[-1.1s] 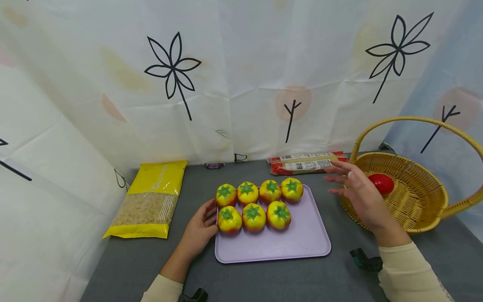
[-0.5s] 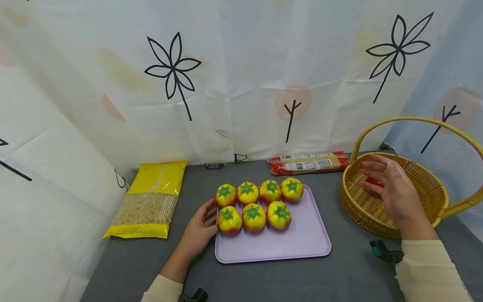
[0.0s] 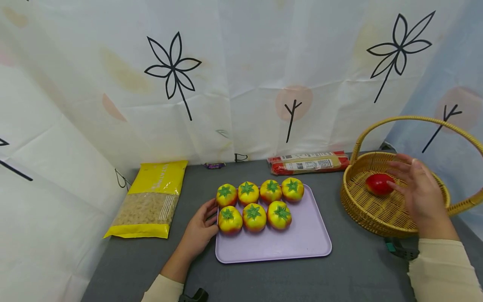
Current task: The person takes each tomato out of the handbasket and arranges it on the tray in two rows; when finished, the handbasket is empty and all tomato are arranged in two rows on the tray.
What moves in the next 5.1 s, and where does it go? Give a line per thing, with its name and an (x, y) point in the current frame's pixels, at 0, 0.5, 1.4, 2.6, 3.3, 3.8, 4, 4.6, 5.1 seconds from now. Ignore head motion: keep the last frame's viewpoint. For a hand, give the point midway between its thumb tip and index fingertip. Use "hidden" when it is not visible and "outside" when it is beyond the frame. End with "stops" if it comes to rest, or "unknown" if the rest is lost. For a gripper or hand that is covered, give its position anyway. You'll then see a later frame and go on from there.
red and yellow tomato: (380, 184) (380, 184) (385, 187) (380, 177) (356, 181) (327, 194) (320, 199) (307, 213) (304, 214)
right hand: (403, 158) (395, 162) (380, 184) (378, 170) (355, 180) (326, 194) (319, 198) (304, 214) (300, 216)

